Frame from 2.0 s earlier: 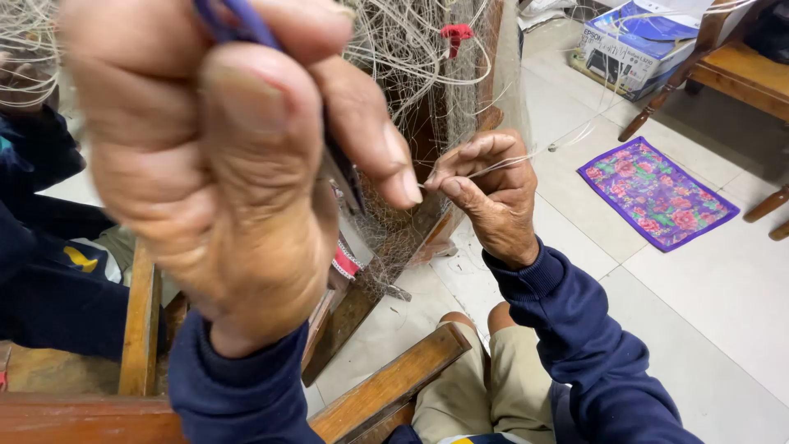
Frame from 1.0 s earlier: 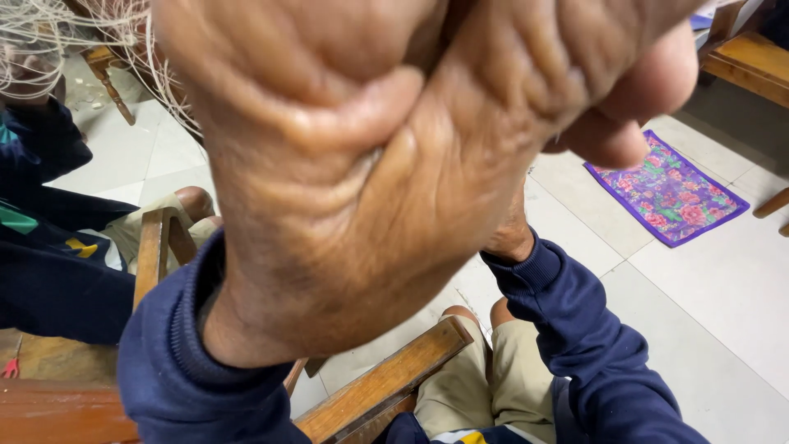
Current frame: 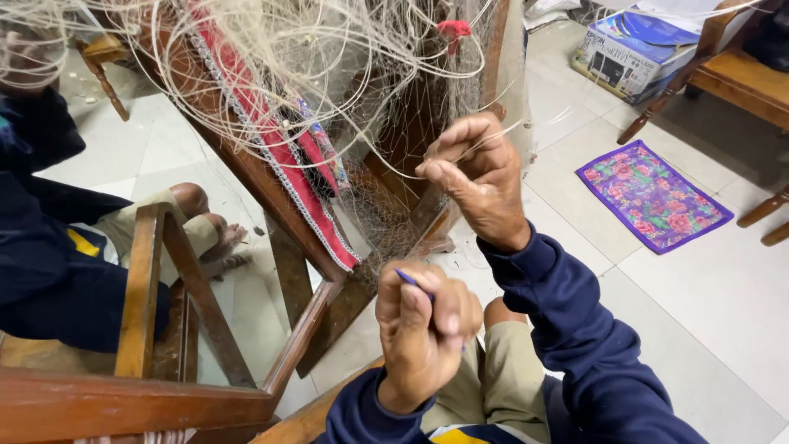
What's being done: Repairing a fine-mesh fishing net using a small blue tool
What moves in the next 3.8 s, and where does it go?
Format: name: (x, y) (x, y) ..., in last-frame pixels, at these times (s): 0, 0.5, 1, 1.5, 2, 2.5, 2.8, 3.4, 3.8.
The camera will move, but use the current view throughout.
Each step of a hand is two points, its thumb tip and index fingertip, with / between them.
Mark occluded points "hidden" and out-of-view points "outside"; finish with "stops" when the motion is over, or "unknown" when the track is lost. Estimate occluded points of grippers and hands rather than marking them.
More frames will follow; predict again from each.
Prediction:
small blue netting needle: (417, 286) (454, 280) (411, 246) (419, 177) (425, 181) (433, 181) (434, 184) (444, 196) (444, 213)
fine-mesh fishing net with white edge cord: (385, 84) (400, 89) (392, 86) (395, 88) (399, 91) (399, 98) stops
left hand: (410, 293)/(432, 290) (436, 269)/(464, 268) (402, 236)/(418, 224) (405, 183)/(412, 165) (410, 192)/(414, 179) (418, 191)/(420, 185) (416, 193)/(424, 184) (411, 186)/(416, 194) (417, 193)/(430, 201)
right hand: (428, 168)/(447, 141) (450, 170)/(466, 139) (443, 162)/(457, 135) (447, 174)/(462, 146) (458, 193)/(472, 161) (461, 197)/(476, 166) (465, 200)/(475, 170) (468, 214)/(478, 180) (468, 226)/(475, 191)

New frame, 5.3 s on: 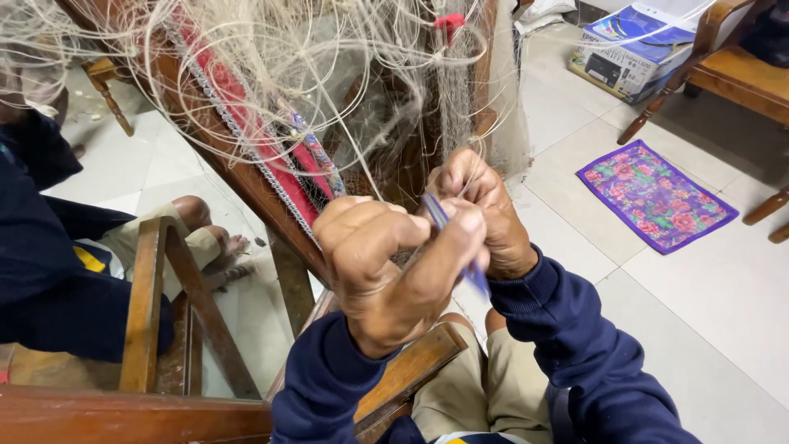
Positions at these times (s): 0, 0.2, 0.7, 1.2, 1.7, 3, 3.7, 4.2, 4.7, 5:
small blue netting needle: (454, 242) (359, 265) (267, 85) (125, 244) (252, 292) (275, 187) (263, 171) (265, 167) (286, 272) (354, 297)
fine-mesh fishing net with white edge cord: (388, 86) (384, 97) (427, 104) (382, 100) (376, 106) (364, 108) stops
left hand: (479, 218)/(474, 223) (392, 260)/(398, 231) (169, 119)/(221, 97) (123, 342)/(144, 306) (231, 306)/(261, 270) (295, 173)/(314, 164) (285, 157)/(304, 150) (291, 159)/(311, 151) (271, 273)/(293, 259) (364, 300)/(383, 286)
right hand: (441, 201)/(458, 190) (426, 190)/(443, 178) (435, 188)/(449, 171) (433, 195)/(448, 181) (433, 194)/(448, 178) (430, 153)/(417, 146) (433, 158)/(421, 150) (435, 161)/(425, 155) (434, 164)/(425, 158) (430, 175)/(420, 164)

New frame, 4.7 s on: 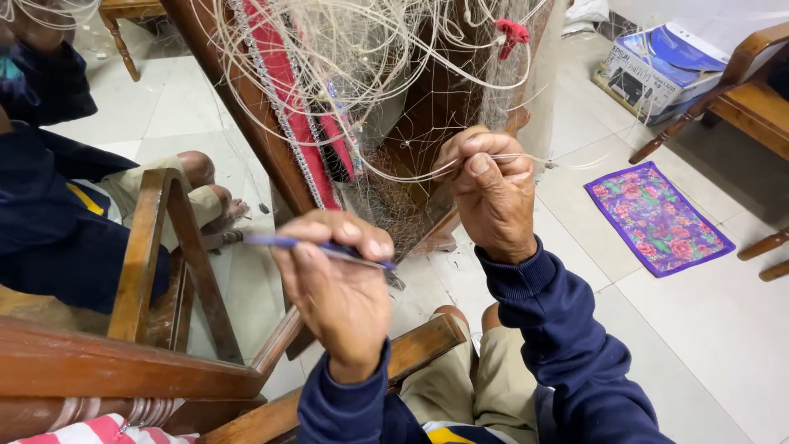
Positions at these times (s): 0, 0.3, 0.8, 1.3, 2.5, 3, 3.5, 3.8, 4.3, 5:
small blue netting needle: (314, 248) (389, 285) (456, 246) (421, 317) (272, 403) (465, 294) (459, 235) (461, 250) (461, 247) (445, 237)
left hand: (299, 247)/(323, 235) (399, 290)/(420, 278) (453, 250)/(460, 222) (434, 300)/(418, 288) (308, 443)/(277, 414) (476, 300)/(469, 285) (460, 249)/(466, 241) (457, 252)/(467, 246) (457, 250)/(465, 244) (446, 241)/(452, 236)
right hand: (476, 157)/(466, 149) (475, 167)/(465, 154) (470, 171)/(457, 160) (466, 168)/(454, 159) (466, 164)/(454, 159) (477, 168)/(464, 158) (486, 168)/(463, 160) (477, 168)/(457, 157) (470, 178)/(449, 167) (460, 177)/(450, 169)

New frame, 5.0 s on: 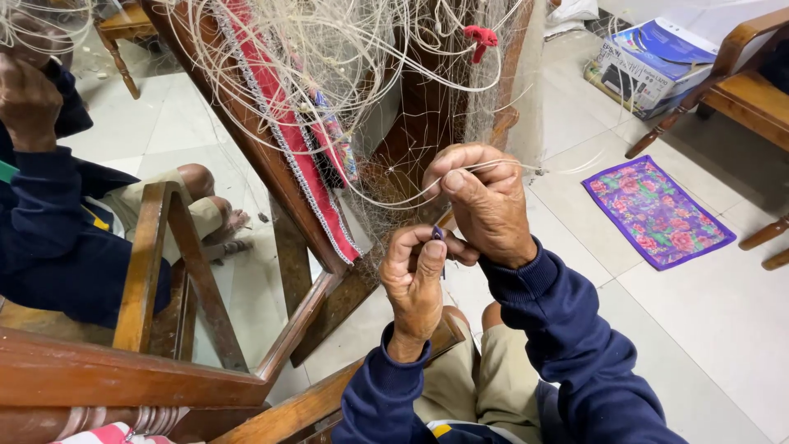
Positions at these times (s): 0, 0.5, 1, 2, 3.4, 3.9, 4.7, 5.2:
small blue netting needle: (436, 238) (444, 248) (444, 249) (435, 192) (447, 162) (459, 149) (469, 169) (470, 184)
fine-mesh fishing net with white edge cord: (402, 91) (404, 90) (404, 91) (397, 92) (402, 81) (407, 81) (412, 84) (413, 79)
left hand: (437, 242)/(444, 237) (446, 252)/(451, 238) (441, 266)/(436, 247) (427, 208)/(436, 200) (442, 168)/(431, 170) (448, 156)/(442, 162) (455, 175)/(448, 178) (450, 178)/(446, 189)
right hand: (446, 179)/(437, 172) (458, 169)/(443, 162) (461, 172)/(445, 164) (466, 168)/(449, 168) (488, 147)/(477, 153) (491, 146)/(481, 149) (484, 162)/(482, 164) (478, 169)/(477, 170)

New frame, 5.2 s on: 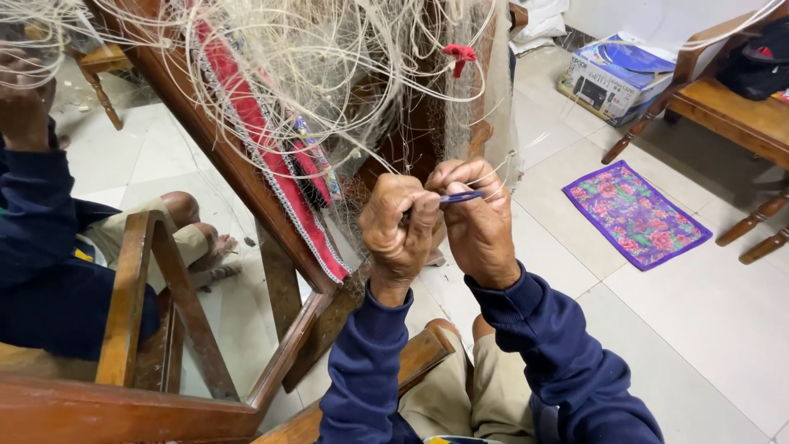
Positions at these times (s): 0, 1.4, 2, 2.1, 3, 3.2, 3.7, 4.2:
small blue netting needle: (449, 199) (341, 174) (306, 144) (265, 153) (295, 227) (265, 218) (130, 291) (19, 353)
fine-mesh fishing net with white edge cord: (388, 101) (415, 107) (409, 111) (401, 112) (404, 186) (396, 192) (364, 205) (343, 194)
left hand: (428, 194)/(425, 204) (361, 202)/(379, 198) (331, 161)/(349, 160) (295, 168)/(313, 173) (301, 251)/(351, 260) (279, 247)/(337, 256) (129, 319)/(215, 305) (37, 390)/(145, 363)
right hand: (457, 184)/(455, 184) (600, 140)/(573, 136) (577, 162)/(562, 152) (559, 160)/(558, 147) (732, 206)/(691, 192) (748, 199)/(706, 181) (602, 169)/(571, 158) (473, 228)/(466, 231)

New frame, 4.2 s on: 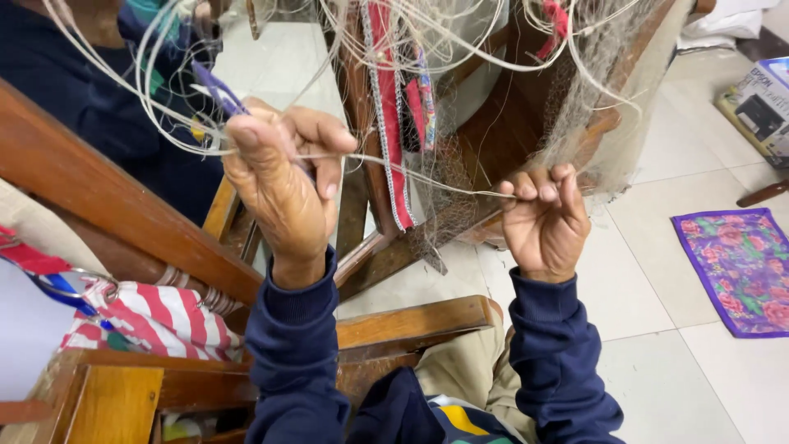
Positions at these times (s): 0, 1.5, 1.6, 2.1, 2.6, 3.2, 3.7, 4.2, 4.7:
small blue netting needle: (232, 105) (350, 79) (356, 80) (410, 71) (426, 80) (395, 74) (401, 104) (389, 101) (398, 68)
fine-mesh fishing net with white edge cord: (469, 86) (440, 98) (444, 99) (470, 66) (497, 89) (494, 80) (493, 68) (491, 57) outside
left hand: (241, 127)/(290, 160) (413, 86)/(377, 113) (422, 91)/(384, 115) (468, 89)/(433, 114) (479, 91)/(447, 113) (452, 89)/(425, 117) (457, 108)/(431, 132) (444, 104)/(418, 130) (468, 65)/(438, 99)
right hand: (569, 176)/(562, 176) (528, 192)/(548, 72) (519, 178)/(554, 73) (592, 48)/(527, 54) (596, 65)/(597, 79) (595, 89)/(594, 108) (613, 105)/(611, 106) (574, 86)/(597, 89) (664, 52)/(683, 57)

